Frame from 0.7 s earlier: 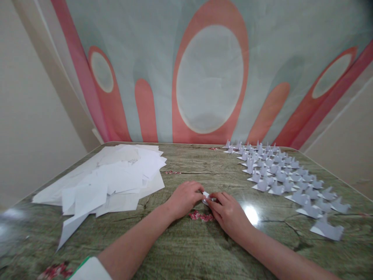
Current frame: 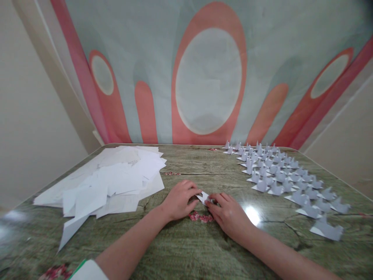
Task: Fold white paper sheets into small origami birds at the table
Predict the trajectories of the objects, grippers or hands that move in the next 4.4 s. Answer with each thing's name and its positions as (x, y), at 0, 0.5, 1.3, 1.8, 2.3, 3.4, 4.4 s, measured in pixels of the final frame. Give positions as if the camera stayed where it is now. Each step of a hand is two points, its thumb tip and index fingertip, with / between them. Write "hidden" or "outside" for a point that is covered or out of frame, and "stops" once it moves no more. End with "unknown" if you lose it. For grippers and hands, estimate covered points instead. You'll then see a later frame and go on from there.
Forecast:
small folded white origami paper: (204, 198) (205, 200) (207, 203) (207, 204) (208, 206) (212, 207) (213, 210)
left hand: (198, 201)/(204, 194) (202, 201)/(202, 201) (204, 204)/(208, 202) (202, 202)/(208, 202) (203, 203)/(207, 203) (209, 206)/(210, 203) (209, 205)/(210, 211)
right hand: (212, 209)/(205, 204) (212, 209)/(206, 204) (212, 204)/(209, 205) (212, 205)/(209, 205) (208, 211)/(208, 209) (216, 203)/(214, 206) (215, 202)/(215, 208)

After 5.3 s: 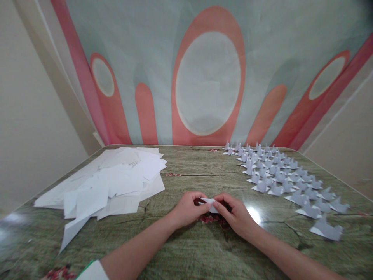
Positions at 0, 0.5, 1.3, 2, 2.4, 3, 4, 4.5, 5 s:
small folded white origami paper: (211, 205) (212, 200) (206, 182) (206, 179) (206, 182) stops
left hand: (212, 207)/(211, 209) (215, 203)/(214, 202) (210, 182)/(208, 183) (208, 178)/(210, 180) (208, 179)/(208, 184) stops
right hand: (215, 203)/(214, 208) (217, 200)/(216, 205) (209, 180)/(209, 185) (209, 177)/(209, 180) (209, 177)/(209, 181) (208, 177)/(210, 178) (209, 177)/(207, 181) stops

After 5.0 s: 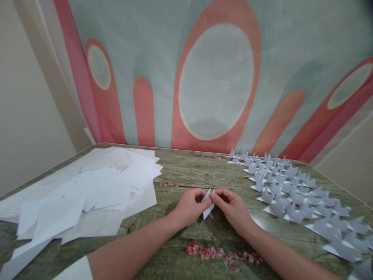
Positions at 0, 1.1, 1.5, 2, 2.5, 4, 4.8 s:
small folded white origami paper: (208, 203) (206, 195) (208, 193) (206, 190) (206, 191) (208, 207) (205, 205)
left hand: (215, 199)/(211, 205) (210, 195)/(208, 189) (209, 195)/(207, 188) (208, 190)/(204, 185) (208, 191)/(205, 185) (213, 199)/(213, 205) (213, 198)/(213, 205)
right hand: (212, 195)/(211, 200) (211, 195)/(209, 197) (209, 198)/(213, 210) (207, 199)/(211, 211) (208, 201)/(210, 211) (214, 198)/(214, 197) (216, 199)/(215, 200)

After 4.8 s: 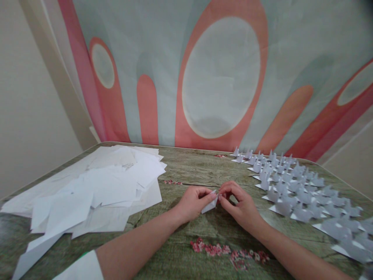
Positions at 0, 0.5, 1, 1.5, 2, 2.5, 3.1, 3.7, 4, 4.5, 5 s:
small folded white origami paper: (210, 203) (210, 200) (209, 199) (209, 197) (207, 196) (207, 192) (208, 194) (213, 192) (214, 193) (216, 188) (216, 192)
left hand: (218, 196)/(218, 203) (219, 199)/(220, 199) (218, 196)/(218, 197) (218, 193)/(218, 195) (218, 191)/(217, 196) (215, 187)/(216, 191) (215, 186)/(218, 191) (215, 192)/(216, 187) (216, 195)/(218, 190) (218, 203)/(217, 189) (208, 193)/(213, 180)
right hand: (221, 197)/(221, 198) (222, 196)/(220, 198) (222, 196)/(218, 197) (221, 196)/(217, 195) (219, 196)/(217, 197) (217, 198)/(215, 198) (215, 197)/(214, 202) (217, 193)/(218, 200) (217, 192)/(218, 199) (220, 190)/(220, 196) (220, 191)/(222, 198)

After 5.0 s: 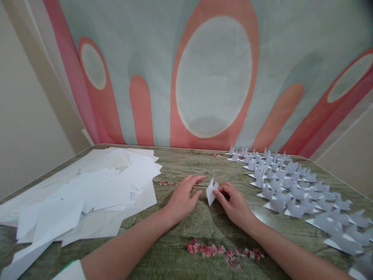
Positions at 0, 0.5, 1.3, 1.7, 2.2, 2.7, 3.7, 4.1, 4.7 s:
small folded white origami paper: (211, 192) (209, 200) stops
left hand: (202, 193)/(207, 180) (205, 203)/(211, 201) (206, 206)/(207, 205) (206, 206)/(204, 207) (206, 204)/(207, 204) (207, 202)/(207, 202) (207, 197)/(203, 200) (206, 197)/(202, 199) (206, 198)/(208, 191)
right hand: (215, 191)/(217, 198) (211, 198)/(216, 200) (214, 209)/(210, 210) (214, 208)/(211, 211) (214, 202)/(210, 205) (214, 200)/(211, 203) (213, 198)/(213, 202) (212, 198)/(215, 202) (212, 197)/(214, 197)

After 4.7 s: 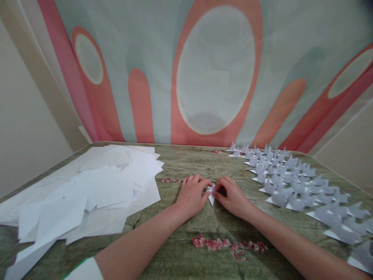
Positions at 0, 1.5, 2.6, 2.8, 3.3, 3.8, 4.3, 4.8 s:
left hand: (210, 193)/(212, 187) (216, 205)/(217, 190) (216, 208)/(217, 190) (214, 205)/(216, 187) (214, 203)/(216, 192) (215, 202)/(216, 198) (210, 197)/(208, 193) (210, 190)/(208, 191)
right hand: (215, 193)/(217, 192) (223, 193)/(215, 194) (218, 204)/(211, 196) (219, 204)/(212, 198) (219, 203)/(213, 197) (224, 196)/(217, 195) (215, 195)/(217, 195) (214, 193)/(214, 192)

